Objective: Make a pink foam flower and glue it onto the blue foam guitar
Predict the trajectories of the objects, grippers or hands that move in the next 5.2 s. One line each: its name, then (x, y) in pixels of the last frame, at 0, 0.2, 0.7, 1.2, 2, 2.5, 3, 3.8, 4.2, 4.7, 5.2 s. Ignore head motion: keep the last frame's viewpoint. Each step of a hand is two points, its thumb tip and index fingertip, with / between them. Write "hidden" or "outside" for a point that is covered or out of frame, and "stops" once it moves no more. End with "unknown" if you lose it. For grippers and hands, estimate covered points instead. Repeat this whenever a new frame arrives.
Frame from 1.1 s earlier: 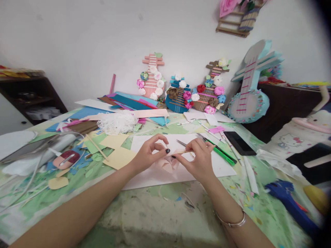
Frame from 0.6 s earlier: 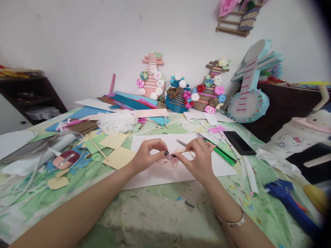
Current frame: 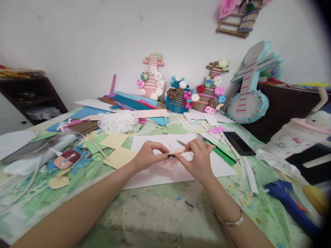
thin wooden stick: (186, 151) (186, 150) (186, 151) (187, 150) (187, 150) (187, 151) (186, 155) (189, 159) stops
right hand: (176, 151)/(187, 152) (176, 153)/(185, 153) (176, 150)/(186, 154) (177, 150)/(188, 153) (178, 149)/(188, 152) (176, 151)/(187, 152) (177, 155)/(174, 154) (178, 158)/(175, 159) stops

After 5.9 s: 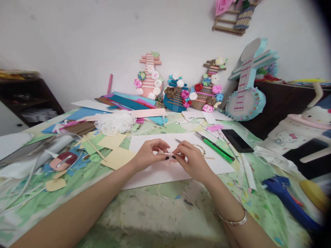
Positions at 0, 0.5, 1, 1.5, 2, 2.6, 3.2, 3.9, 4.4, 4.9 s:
pale pink foam petal strip: (169, 161) (166, 160) (163, 168) (164, 165) (163, 163) (164, 166) stops
left hand: (170, 156)/(169, 149) (167, 148)/(164, 147) (170, 159)/(170, 155) (171, 153)/(168, 153) (170, 150)/(166, 152) (166, 160)/(168, 152) (162, 161)/(169, 152) stops
right hand: (177, 155)/(174, 156) (177, 155)/(174, 157) (175, 158)/(171, 162) (175, 157)/(171, 161) stops

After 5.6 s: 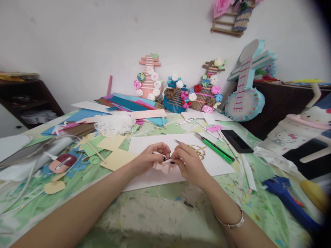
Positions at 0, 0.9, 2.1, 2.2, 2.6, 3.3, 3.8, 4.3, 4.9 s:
pale pink foam petal strip: (164, 167) (165, 167) (162, 163) (162, 163) (160, 156) (165, 173) (166, 174) (167, 165) (169, 162)
thin wooden stick: (182, 156) (182, 157) (184, 153) (187, 152) (201, 147) (188, 158) (185, 160) (185, 158) (185, 154)
left hand: (162, 163)/(169, 154) (162, 163)/(169, 154) (166, 153)/(166, 150) (166, 153)/(165, 150) (161, 154)/(162, 145) (173, 165)/(172, 159) (174, 166)/(171, 160) (171, 155)/(166, 153) (169, 151)/(163, 152)
right hand: (177, 157)/(173, 161) (178, 157)/(173, 161) (180, 152)/(178, 155) (182, 151)/(180, 154) (196, 144)/(192, 147) (174, 160)/(170, 156) (171, 161)/(175, 162) (172, 160)/(175, 153) (172, 157)/(176, 157)

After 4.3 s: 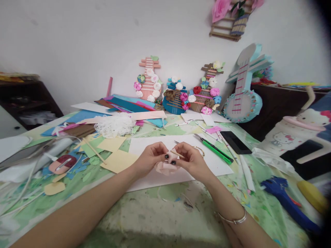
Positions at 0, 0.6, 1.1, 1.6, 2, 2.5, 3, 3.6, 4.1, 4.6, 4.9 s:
left hand: (171, 156)/(166, 154) (169, 152)/(163, 153) (172, 163)/(170, 157) (173, 156)/(171, 155) (174, 157)/(173, 157) (172, 158)/(173, 157) (170, 160)/(171, 159) (170, 154)/(171, 159) (168, 155)/(171, 159) (167, 156)/(172, 158) (167, 158)/(172, 161)
right hand: (172, 161)/(175, 154) (172, 158)/(176, 158) (175, 158)/(179, 158) (176, 157)/(178, 159) (177, 154)/(170, 150) (178, 154)/(167, 151) (177, 155)/(167, 153) (177, 154)/(168, 151) (178, 154)/(175, 155) stops

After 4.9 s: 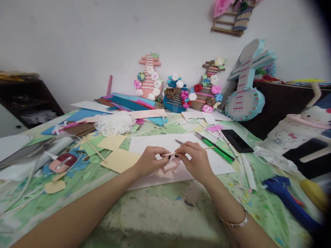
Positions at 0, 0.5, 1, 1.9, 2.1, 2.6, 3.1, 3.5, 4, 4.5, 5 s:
pale pink foam petal strip: (168, 168) (169, 169) (168, 167) (170, 167) (170, 166) (171, 165) (172, 159) stops
right hand: (179, 152)/(176, 154) (180, 153)/(176, 156) (176, 155)/(180, 156) (174, 154)/(180, 156) (174, 153)/(181, 155) (174, 154)/(179, 154) (177, 152)/(182, 154) stops

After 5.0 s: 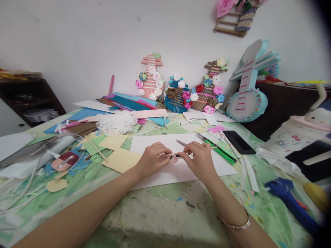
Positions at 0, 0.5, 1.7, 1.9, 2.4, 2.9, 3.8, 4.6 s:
pale pink foam petal strip: (174, 158) (174, 159) (174, 157) (174, 156) (173, 156) (173, 156) (165, 151) (169, 162)
thin wooden stick: (189, 152) (189, 152) (188, 153) (188, 152) (188, 152) (188, 152) (181, 135) (189, 138)
left hand: (170, 155)/(173, 156) (170, 156)/(171, 159) (170, 155)/(173, 156) (170, 155)/(171, 157) (167, 157)/(170, 155) (169, 155)/(170, 155) (169, 152)/(163, 146) (171, 162)/(170, 153)
right hand: (179, 150)/(185, 155) (177, 152)/(186, 155) (176, 152)/(186, 155) (175, 152)/(185, 155) (174, 153)/(185, 155) (174, 154)/(184, 154) (191, 145)/(192, 140) (184, 147)/(179, 144)

